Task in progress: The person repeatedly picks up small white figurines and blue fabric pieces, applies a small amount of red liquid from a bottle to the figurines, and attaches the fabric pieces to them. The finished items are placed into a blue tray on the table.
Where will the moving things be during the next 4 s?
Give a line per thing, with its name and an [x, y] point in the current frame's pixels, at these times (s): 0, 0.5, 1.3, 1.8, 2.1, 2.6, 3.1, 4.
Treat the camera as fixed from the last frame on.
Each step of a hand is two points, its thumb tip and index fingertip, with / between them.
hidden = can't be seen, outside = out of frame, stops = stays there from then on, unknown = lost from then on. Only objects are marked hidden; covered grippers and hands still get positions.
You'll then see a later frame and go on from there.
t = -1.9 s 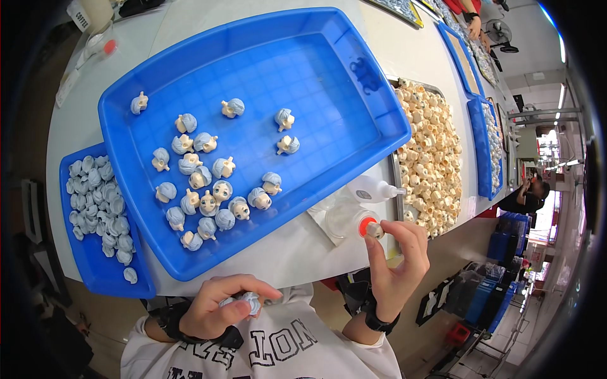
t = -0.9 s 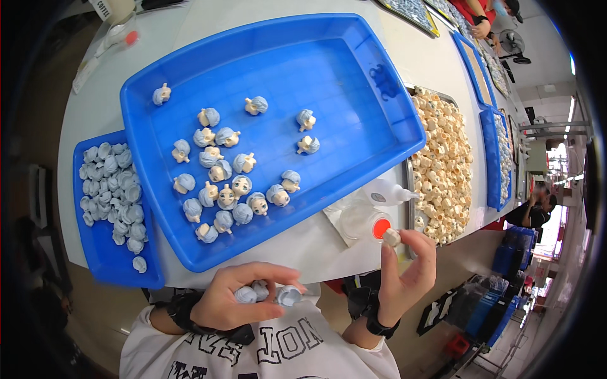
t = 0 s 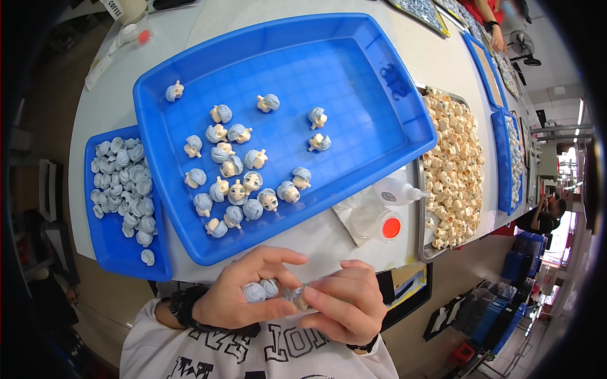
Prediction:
cream figurine head: [303, 299] [298, 297] [225, 224] stops
cream figurine head: hidden hidden hidden hidden [443, 239] [398, 263] [293, 299] [398, 234]
bunch of light blue hair pieces: [266, 291] [254, 293] [178, 307] [222, 295] [231, 295] [263, 306] [257, 296] [273, 286]
left hand: [293, 310]/[300, 257] [286, 293]/[296, 254] [168, 306]/[189, 297] [214, 305]/[254, 279] [221, 295]/[263, 310] [290, 316]/[313, 310] [281, 300]/[285, 311] [271, 296]/[300, 283]
right hand: [301, 312]/[309, 290] [276, 306]/[293, 277] [248, 261]/[254, 229] [435, 238]/[449, 222] [434, 235]/[446, 220] [367, 331]/[380, 330] [290, 310]/[296, 296] [398, 246]/[406, 224]

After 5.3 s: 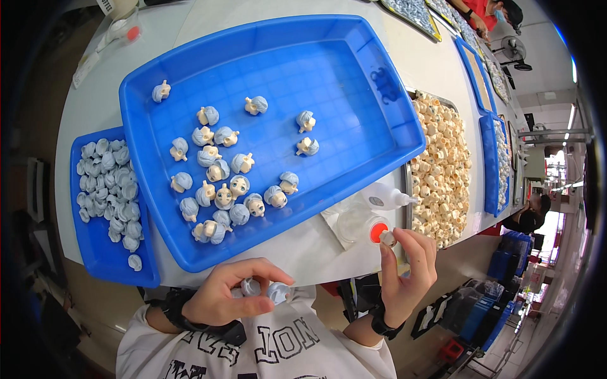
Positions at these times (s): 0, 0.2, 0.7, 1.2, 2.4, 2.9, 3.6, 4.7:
cream figurine head: [388, 238] [389, 239] [315, 311] [285, 305] [227, 200] stops
cream figurine head: hidden hidden hidden hidden [418, 228] [424, 276] [300, 298] [385, 237]
bunch of light blue hair pieces: [265, 290] [268, 289] [278, 295] hidden [256, 302] [258, 299] [272, 297] [260, 306]
left hand: [273, 307]/[288, 281] [274, 299]/[291, 279] [277, 295]/[284, 268] [273, 295]/[283, 268] [262, 310]/[278, 292] [250, 291]/[284, 302] [270, 296]/[292, 285] [255, 308]/[276, 308]
right hand: [386, 248]/[399, 232] [386, 248]/[399, 232] [305, 312]/[321, 303] [283, 320]/[288, 291] [416, 240]/[423, 226] [418, 275]/[428, 261] [293, 305]/[296, 285] [381, 245]/[393, 230]

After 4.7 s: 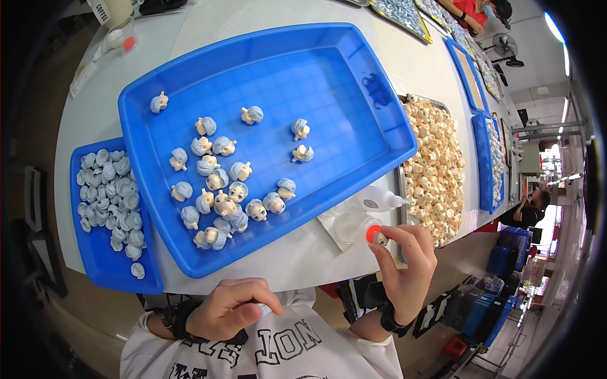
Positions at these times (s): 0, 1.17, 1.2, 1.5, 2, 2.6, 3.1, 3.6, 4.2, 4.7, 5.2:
cream figurine head: [380, 238] [315, 315] [312, 313] [297, 303] [291, 308] [264, 243] [252, 220] stops
cream figurine head: hidden hidden hidden hidden hidden hidden hidden [416, 225] [305, 312] [304, 306] [310, 303]
bunch of light blue hair pieces: [263, 309] [279, 296] [279, 296] [270, 300] [219, 304] [156, 301] [214, 300] [250, 307] [271, 289] [275, 295] [289, 297]
left hand: [258, 310]/[277, 310] [270, 300]/[272, 256] [271, 301]/[272, 257] [278, 310]/[267, 260] [274, 291]/[280, 256] [146, 314]/[134, 266] [209, 315]/[196, 295] [240, 299]/[260, 301] [279, 287]/[294, 276] [287, 299]/[298, 282] [281, 296]/[300, 288]
right hand: [378, 246]/[389, 231] [300, 321]/[322, 304] [297, 320]/[319, 304] [287, 311]/[301, 295] [282, 297]/[280, 280] [255, 251]/[269, 215] [420, 251]/[435, 241] [419, 230]/[423, 223] [282, 325]/[287, 293] [286, 319]/[299, 296] [284, 320]/[308, 286]

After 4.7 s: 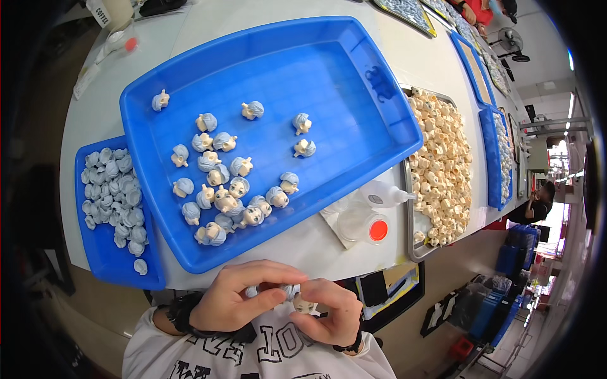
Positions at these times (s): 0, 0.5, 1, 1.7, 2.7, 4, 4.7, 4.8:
cream figurine head: [304, 304] [311, 300] [329, 294] [384, 237] [387, 241] [299, 307] [286, 297] [237, 271]
bunch of light blue hair pieces: [275, 292] [289, 295] [282, 291] [277, 287] [279, 293] [249, 302] [212, 315] hidden
left hand: [286, 296]/[298, 279] [281, 294]/[301, 286] [276, 290]/[297, 280] [283, 295]/[296, 276] [288, 308]/[293, 281] [286, 318]/[285, 280] [219, 332]/[212, 300] [200, 316]/[192, 293]
right hand: [286, 317]/[300, 294] [284, 317]/[309, 283] [317, 301]/[335, 277] [378, 242]/[390, 226] [379, 247]/[397, 234] [293, 326]/[299, 287] [257, 311]/[276, 276] [226, 283]/[245, 247]

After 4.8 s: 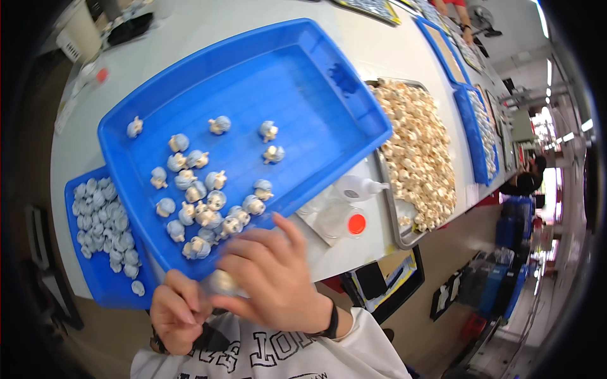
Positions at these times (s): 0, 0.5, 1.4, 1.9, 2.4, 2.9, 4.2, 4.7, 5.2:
cream figurine head: [223, 281] [203, 231] stops
cream figurine head: hidden hidden hidden [260, 316] [269, 302] [391, 258] [365, 227] [374, 229] [368, 250]
bunch of light blue hair pieces: hidden hidden hidden [237, 304] [239, 297] [254, 302] [261, 291] [264, 295] [272, 299]
left hand: [194, 329]/[184, 308] [186, 327]/[216, 321] [266, 328]/[286, 320] [251, 326]/[267, 308] [260, 308]/[272, 294] [258, 304]/[274, 285] [255, 302]/[273, 276] [259, 309]/[270, 281] [262, 310]/[274, 283]
right hand: [214, 295]/[226, 258] [391, 260]/[398, 246] [296, 336]/[279, 340] [260, 322]/[269, 314] [268, 307]/[271, 295] [376, 265]/[394, 246] [365, 237]/[370, 219] [370, 239]/[378, 221] [360, 262]/[369, 239]

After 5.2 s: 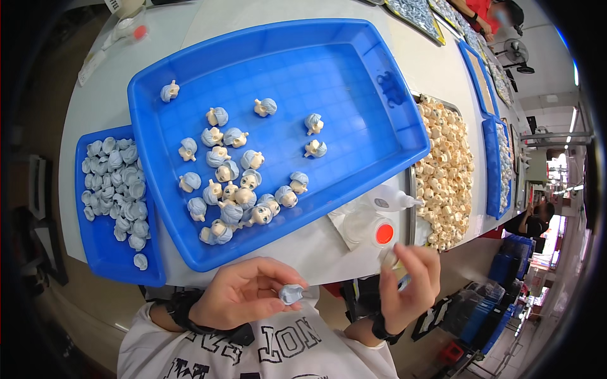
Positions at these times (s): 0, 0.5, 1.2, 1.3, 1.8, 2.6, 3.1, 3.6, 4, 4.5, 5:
cream figurine head: [389, 259] [309, 302] [292, 311] [290, 313] [321, 222] [295, 146] stops
bunch of light blue hair pieces: [290, 294] [299, 297] [291, 317] [290, 319] [316, 225] [292, 146] stops
brown cardboard sheet: [396, 277] [396, 277] [396, 277] [396, 277] [396, 277] [396, 277] [396, 277] [396, 277] [386, 264] stops
left hand: [279, 303]/[295, 278] [286, 303]/[300, 278] [280, 306]/[286, 257] [276, 313]/[285, 263] [181, 314]/[159, 279] [164, 245]/[141, 228] [157, 244]/[142, 240] [128, 290]/[122, 254] [232, 353]/[243, 315] [254, 345]/[256, 309] [260, 337]/[255, 299]
right hand: [379, 268]/[395, 248] [308, 304]/[314, 295] [277, 312]/[280, 288] [278, 307]/[278, 290] [283, 232]/[312, 201] unknown

